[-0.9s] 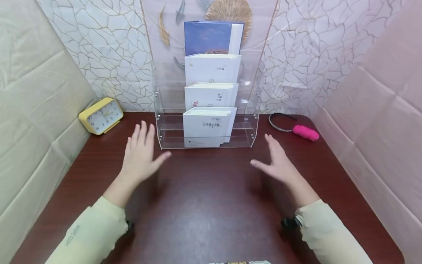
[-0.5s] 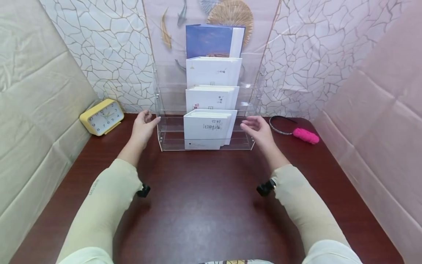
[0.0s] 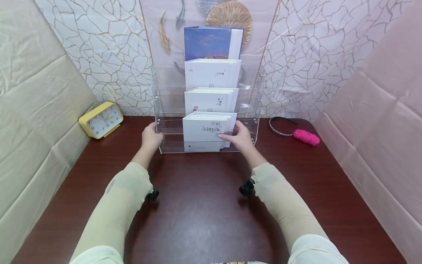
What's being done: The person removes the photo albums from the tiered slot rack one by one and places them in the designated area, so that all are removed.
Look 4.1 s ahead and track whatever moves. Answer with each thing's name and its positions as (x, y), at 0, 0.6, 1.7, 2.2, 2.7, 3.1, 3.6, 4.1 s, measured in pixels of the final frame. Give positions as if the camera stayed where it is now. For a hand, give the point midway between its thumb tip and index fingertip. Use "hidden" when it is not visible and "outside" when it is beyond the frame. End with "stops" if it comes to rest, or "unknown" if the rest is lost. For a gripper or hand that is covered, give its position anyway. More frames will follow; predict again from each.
white photo album with black lettering: (208, 133) (203, 132) (194, 128) (196, 123) (202, 119) (206, 114) (228, 110) (293, 148)
right hand: (228, 130) (224, 128) (213, 120) (216, 117) (221, 111) (228, 105) (252, 102) (313, 131)

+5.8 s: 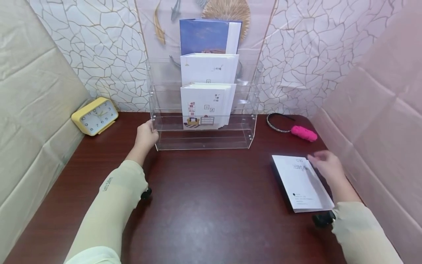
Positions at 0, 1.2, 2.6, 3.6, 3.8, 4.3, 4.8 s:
white photo album with yellow armchair illustration: (206, 107) (206, 106) (195, 101) (218, 82) (230, 76) (256, 117) (247, 181)
right hand: (312, 154) (227, 106) (216, 95) (241, 74) (251, 69) (276, 105) (264, 165)

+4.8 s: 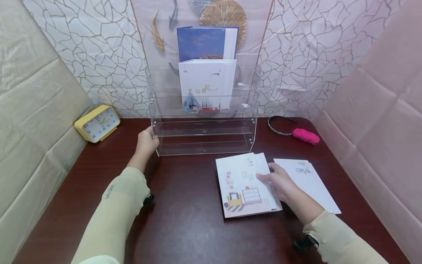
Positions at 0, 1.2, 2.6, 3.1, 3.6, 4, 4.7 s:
white photo album with blue tent illustration: (207, 87) (207, 87) (208, 91) (202, 81) (202, 73) (206, 56) (199, 173)
right hand: (264, 168) (255, 153) (228, 86) (222, 69) (221, 60) (230, 47) (215, 152)

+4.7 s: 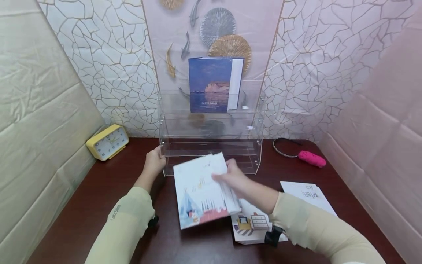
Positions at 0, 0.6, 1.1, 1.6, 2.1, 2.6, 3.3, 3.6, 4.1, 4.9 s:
white photo album with blue tent illustration: (205, 191) (194, 215) stops
blue photo album with coastal cliff cover: (215, 85) (215, 85) (215, 85) (215, 85) (215, 85) (216, 85) (209, 81) (204, 78) (210, 69) (234, 62)
right hand: (221, 170) (219, 195) (215, 201) unknown

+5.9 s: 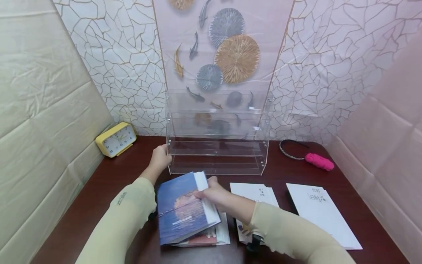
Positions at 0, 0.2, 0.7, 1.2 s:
blue photo album with coastal cliff cover: (187, 208) (173, 212) (152, 222) (145, 231)
right hand: (205, 187) (194, 189) (175, 197) (162, 210)

